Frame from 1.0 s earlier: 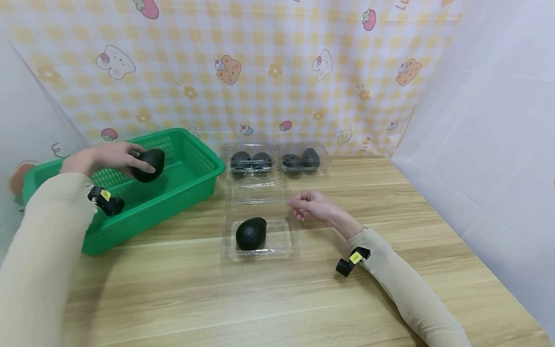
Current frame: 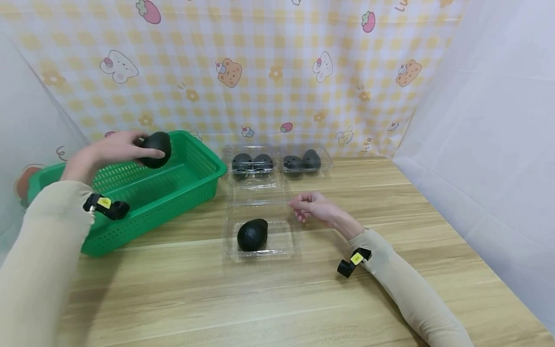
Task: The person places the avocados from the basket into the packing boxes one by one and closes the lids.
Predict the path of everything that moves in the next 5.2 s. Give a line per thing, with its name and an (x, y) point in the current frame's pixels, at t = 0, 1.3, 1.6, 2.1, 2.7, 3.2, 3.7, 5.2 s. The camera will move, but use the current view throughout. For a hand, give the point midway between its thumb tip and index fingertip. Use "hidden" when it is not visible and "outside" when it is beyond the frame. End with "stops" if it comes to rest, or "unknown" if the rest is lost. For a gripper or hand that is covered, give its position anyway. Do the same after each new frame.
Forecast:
dark green avocado: (155, 150) (180, 147) (190, 149) (204, 155) (220, 164) (231, 170) (240, 177) (270, 206)
left hand: (153, 147) (178, 144) (187, 145) (200, 150) (218, 162) (230, 170) (238, 174) (270, 204)

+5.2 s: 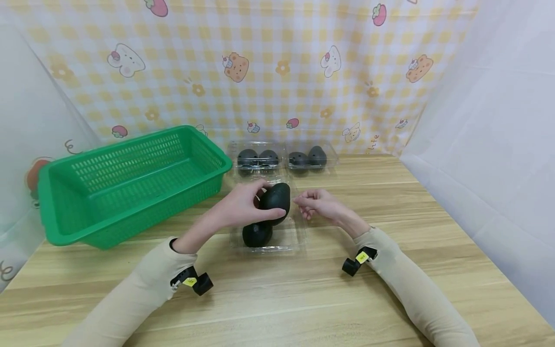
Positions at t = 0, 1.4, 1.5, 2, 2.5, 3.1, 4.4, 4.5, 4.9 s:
dark green avocado: (276, 202) (284, 218) (284, 219) (285, 224) (287, 228) (288, 229) (289, 233) stops
left hand: (276, 201) (285, 219) (285, 220) (285, 228) (286, 234) (284, 234) (264, 197) (260, 195) (245, 193)

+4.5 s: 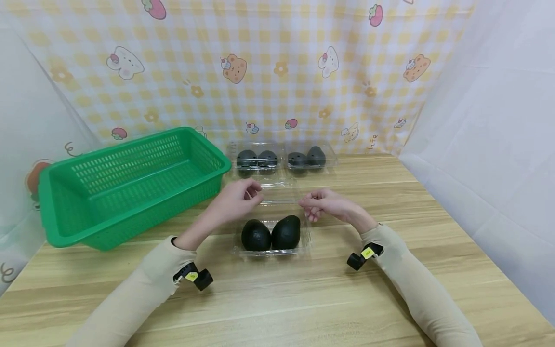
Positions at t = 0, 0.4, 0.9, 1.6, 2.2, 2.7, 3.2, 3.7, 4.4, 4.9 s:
clear plastic clamshell box: (271, 223) (271, 223) (271, 221) (272, 219) (274, 221) (274, 217) (274, 210) stops
left hand: (258, 195) (244, 193) (233, 199) (235, 206) (237, 209) (236, 209) (236, 205) (235, 199) stops
right hand: (297, 206) (298, 203) (298, 202) (298, 203) (300, 206) (301, 207) (301, 202) (301, 196) stops

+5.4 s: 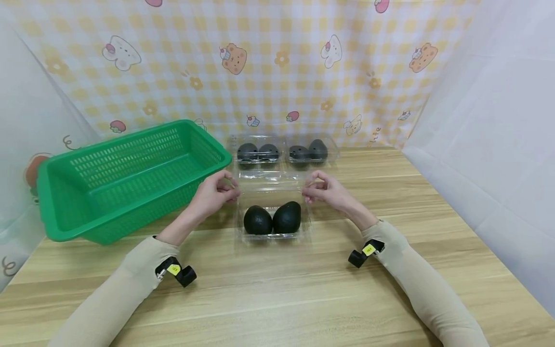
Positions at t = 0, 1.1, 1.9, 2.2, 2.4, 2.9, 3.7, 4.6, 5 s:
dark green avocado: (287, 218) (287, 218) (287, 218) (287, 218) (287, 211) (285, 205) (283, 196) stops
clear plastic clamshell box: (272, 207) (271, 210) (272, 211) (272, 211) (273, 208) (271, 202) (269, 194) stops
left hand: (234, 188) (232, 188) (232, 203) (232, 204) (232, 202) (232, 195) (230, 191) (233, 207) (234, 212)
right hand: (303, 189) (304, 188) (303, 198) (304, 199) (303, 196) (303, 191) (302, 188) (303, 203) (301, 208)

